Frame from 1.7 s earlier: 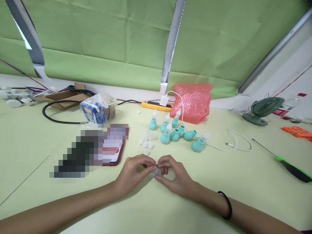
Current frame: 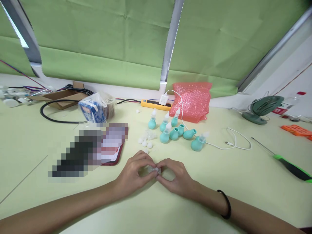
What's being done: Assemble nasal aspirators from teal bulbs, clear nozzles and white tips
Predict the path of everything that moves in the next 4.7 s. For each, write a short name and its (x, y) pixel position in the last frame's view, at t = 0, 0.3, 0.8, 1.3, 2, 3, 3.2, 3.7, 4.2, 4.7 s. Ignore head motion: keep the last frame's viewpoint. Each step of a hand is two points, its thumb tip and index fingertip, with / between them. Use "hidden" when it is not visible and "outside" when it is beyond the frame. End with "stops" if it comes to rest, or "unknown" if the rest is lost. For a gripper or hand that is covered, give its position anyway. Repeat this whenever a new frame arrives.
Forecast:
left hand: (157, 171)/(159, 169) (156, 171)/(160, 169) (155, 170)/(158, 170) (153, 170)/(159, 170) (151, 171)/(159, 168) (160, 176)/(160, 173) (160, 177)/(162, 173) (159, 178)/(159, 169) (156, 172)/(159, 165) (156, 173)/(159, 165)
right hand: (158, 174)/(156, 171) (158, 175)/(156, 170) (159, 175)/(157, 172) (158, 175)/(157, 171) (158, 173)/(158, 169) (161, 174)/(160, 168) (162, 175)/(159, 169) (161, 170)/(158, 164) (161, 171)/(158, 165) (161, 171)/(157, 166)

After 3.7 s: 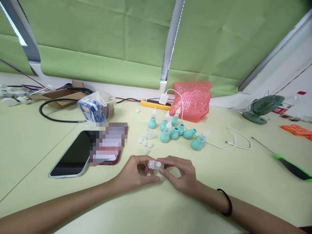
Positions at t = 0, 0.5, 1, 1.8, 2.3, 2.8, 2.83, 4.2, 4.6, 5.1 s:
clear plastic nozzle: (156, 165) (155, 167) (154, 168) (153, 163) (151, 159) (156, 167) (156, 167) (161, 169) (160, 171) (162, 172)
teal bulb: (174, 134) (174, 134) (174, 134) (174, 134) (172, 146) (155, 176) (155, 176) (145, 169) (146, 173) (147, 174)
left hand: (160, 178)/(159, 168) (156, 172)/(159, 164) (156, 172)/(159, 165) (154, 166)/(158, 157) (152, 165)/(154, 152) (157, 173)/(164, 161) (157, 173)/(164, 161) (157, 176)/(156, 165) (156, 176)/(157, 168) (158, 177)/(158, 168)
right hand: (162, 170)/(158, 163) (161, 170)/(158, 165) (161, 171)/(157, 166) (174, 140)/(173, 129) (175, 150)/(180, 140) (161, 174)/(160, 157) (162, 174)/(160, 158) (165, 175)/(158, 167) (162, 171)/(157, 175) (163, 157)/(156, 163)

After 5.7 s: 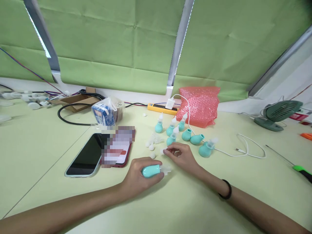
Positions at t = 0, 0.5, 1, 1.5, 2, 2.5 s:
white cone tip: (162, 151) (175, 163) (175, 166) (176, 167) (175, 169) (173, 172)
left hand: (163, 174)/(163, 167) (164, 171)/(162, 165) (164, 174)/(164, 166) (165, 174)/(164, 168) (166, 174)/(165, 171) (167, 176)/(166, 174)
right hand: (165, 150)/(167, 153) (177, 165)/(175, 163) (178, 169)/(175, 165) (179, 170)/(174, 169) (176, 175)/(173, 169) (175, 178)/(172, 173)

